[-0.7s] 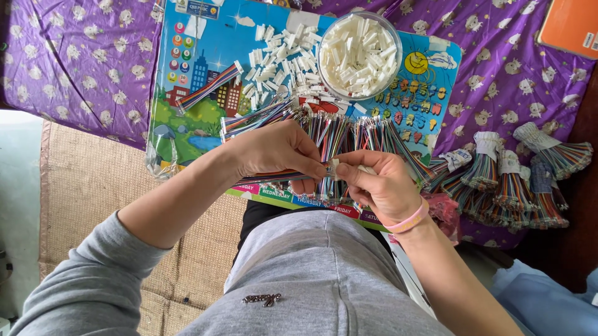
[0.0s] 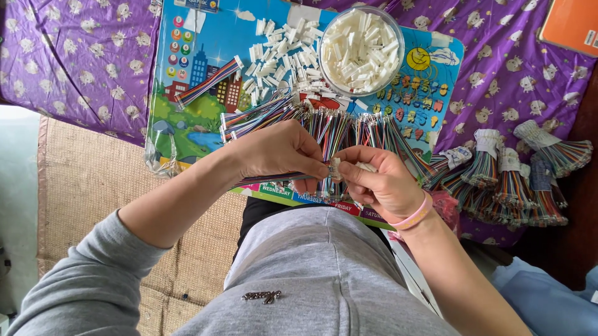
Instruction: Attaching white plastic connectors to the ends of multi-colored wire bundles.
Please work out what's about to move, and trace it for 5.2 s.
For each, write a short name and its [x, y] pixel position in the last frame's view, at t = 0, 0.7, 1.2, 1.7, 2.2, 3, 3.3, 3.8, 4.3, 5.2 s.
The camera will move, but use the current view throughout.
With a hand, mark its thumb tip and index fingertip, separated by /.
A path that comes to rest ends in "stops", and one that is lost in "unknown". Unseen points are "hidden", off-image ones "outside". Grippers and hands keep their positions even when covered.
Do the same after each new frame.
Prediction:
multi-colored wire strip: [282, 175] [285, 177] [292, 174] [304, 156] [302, 150] [282, 138] [286, 152] [285, 145] [287, 141] [287, 134]
white plastic connector: [335, 168] [336, 169] [335, 165] [341, 155] [343, 152] [347, 162] [343, 165] [342, 155] stops
left hand: [326, 175]/[323, 180] [326, 177]/[325, 183] [324, 172]/[324, 187] [329, 162]/[323, 176] [330, 158]/[317, 154] [334, 169]/[353, 149] [324, 158]/[332, 161] [325, 159]/[327, 162] [330, 152]/[315, 157] [334, 155]/[324, 155]
right hand: [340, 167]/[334, 162] [338, 169]/[338, 166] [335, 165]/[335, 163] [342, 156]/[341, 153] [346, 152]/[344, 150] [350, 154]/[347, 156] [345, 155]/[336, 156] [344, 152]/[339, 151] [338, 152]/[338, 148] [345, 152]/[342, 148]

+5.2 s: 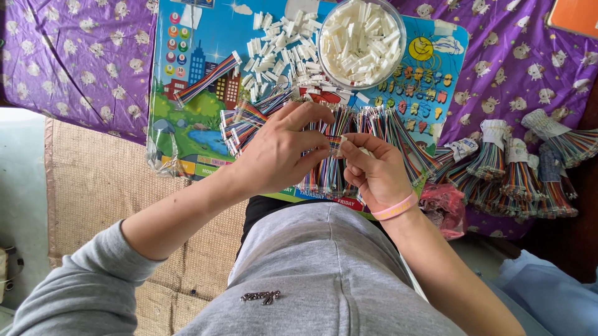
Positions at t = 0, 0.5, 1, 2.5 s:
multi-colored wire strip: [285, 131] [309, 151] [307, 156] hidden
left hand: [333, 151]/[322, 151] [324, 159]/[317, 171] [326, 160]/[314, 165] [311, 136]/[305, 115]
right hand: [345, 148]/[342, 143] [342, 149]/[339, 146] [338, 153]/[334, 149] [421, 48]/[417, 32]

